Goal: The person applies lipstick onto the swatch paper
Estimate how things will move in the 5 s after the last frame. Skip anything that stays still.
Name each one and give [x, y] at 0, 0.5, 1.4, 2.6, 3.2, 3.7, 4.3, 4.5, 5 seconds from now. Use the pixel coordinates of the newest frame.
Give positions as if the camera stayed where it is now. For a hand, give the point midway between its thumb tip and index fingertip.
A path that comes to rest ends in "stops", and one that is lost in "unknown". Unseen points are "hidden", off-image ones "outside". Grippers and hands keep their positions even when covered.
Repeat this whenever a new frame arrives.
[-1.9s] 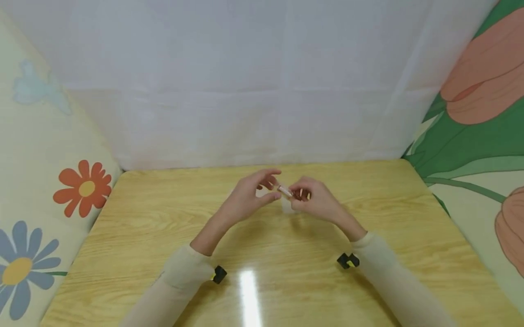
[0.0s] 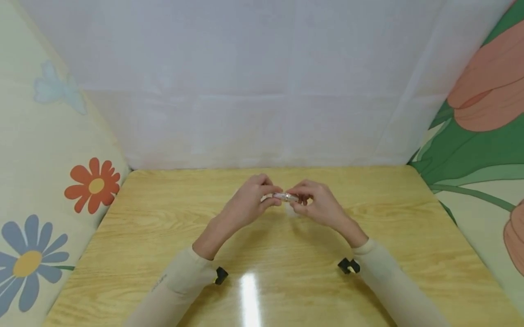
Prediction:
red lipstick in gold tube: [290, 198] [290, 197] [295, 187] [300, 186] [297, 187] [294, 191] [290, 197] stops
clear lipstick cap: [278, 196] [273, 195] [251, 175] [230, 182] hidden hidden hidden hidden hidden
left hand: [265, 197] [262, 197] [240, 174] [216, 180] [235, 171] [269, 185] [272, 196] [272, 195] [271, 191]
right hand: [271, 198] [273, 199] [281, 192] [284, 191] [281, 190] [276, 195] [272, 199] [273, 198] [276, 193]

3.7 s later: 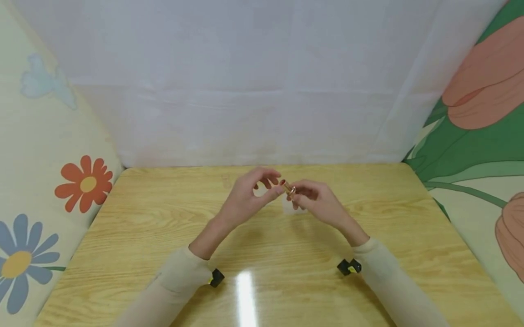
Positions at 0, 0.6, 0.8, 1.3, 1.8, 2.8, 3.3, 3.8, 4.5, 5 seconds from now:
red lipstick in gold tube: [290, 189] [286, 194] [287, 193] [286, 191] [284, 190] [286, 187] [286, 185] [286, 183] [303, 177] [306, 182]
left hand: [266, 183] [268, 193] [268, 192] [268, 189] [266, 187] [267, 186] [265, 184] [266, 184] [268, 188] [271, 202]
right hand: [272, 192] [269, 197] [269, 196] [272, 190] [271, 193] [276, 188] [276, 186] [278, 183] [292, 175] [296, 178]

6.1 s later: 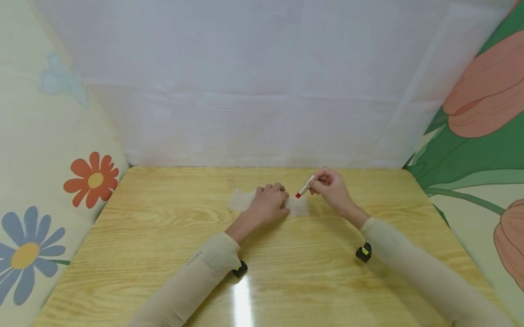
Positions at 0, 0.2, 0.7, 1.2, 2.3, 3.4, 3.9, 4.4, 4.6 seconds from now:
red lipstick in gold tube: [306, 186] [305, 186] [297, 190] [294, 191] [298, 196] [308, 195] [309, 188] [309, 177] [305, 176]
left hand: [272, 203] [271, 207] [272, 206] [272, 207] [270, 207] [269, 208] [273, 201] [255, 193] [249, 192]
right hand: [293, 181] [290, 181] [282, 186] [279, 189] [283, 196] [293, 194] [293, 186] [293, 175] [289, 174]

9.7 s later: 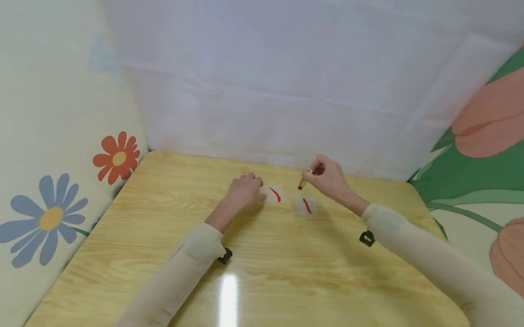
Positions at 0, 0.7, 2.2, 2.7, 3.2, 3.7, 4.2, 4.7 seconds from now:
red lipstick in gold tube: [305, 179] [298, 178] [259, 180] [252, 181] [249, 180] [252, 185] [249, 194] [260, 178]
left hand: [247, 189] [224, 194] stops
right hand: [291, 173] [284, 174] [245, 177] [236, 179] [233, 179] [237, 186] [232, 192] [245, 175]

